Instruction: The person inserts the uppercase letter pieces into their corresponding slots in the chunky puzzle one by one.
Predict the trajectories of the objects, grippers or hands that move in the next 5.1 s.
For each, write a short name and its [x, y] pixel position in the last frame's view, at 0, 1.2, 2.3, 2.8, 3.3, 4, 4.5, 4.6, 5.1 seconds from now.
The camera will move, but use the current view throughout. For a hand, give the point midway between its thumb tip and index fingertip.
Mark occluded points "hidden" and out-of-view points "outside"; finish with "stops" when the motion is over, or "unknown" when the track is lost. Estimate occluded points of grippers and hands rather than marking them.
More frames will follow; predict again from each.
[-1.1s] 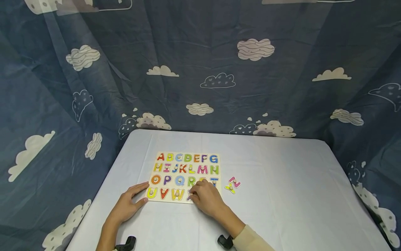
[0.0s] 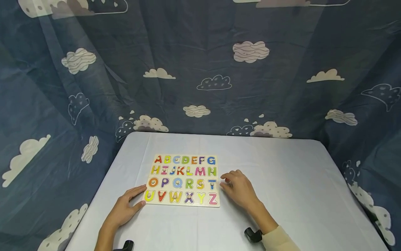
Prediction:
yellow letter Y piece: hidden [231, 185] [203, 196] [201, 197] stops
right hand: [226, 181] [237, 187] [212, 194] [207, 196] [207, 197] [217, 190] [230, 183] [233, 182] [237, 183]

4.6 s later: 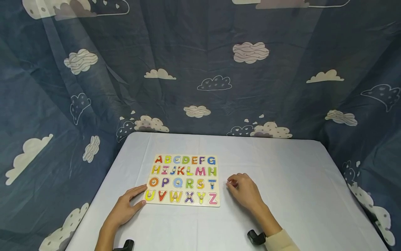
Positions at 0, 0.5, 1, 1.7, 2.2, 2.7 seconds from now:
pink letter Z piece: [232, 183] [231, 183] [231, 182] [224, 188] [213, 196] [212, 199]
right hand: [233, 182] [237, 183] [239, 182] [229, 185] [219, 192] [216, 195]

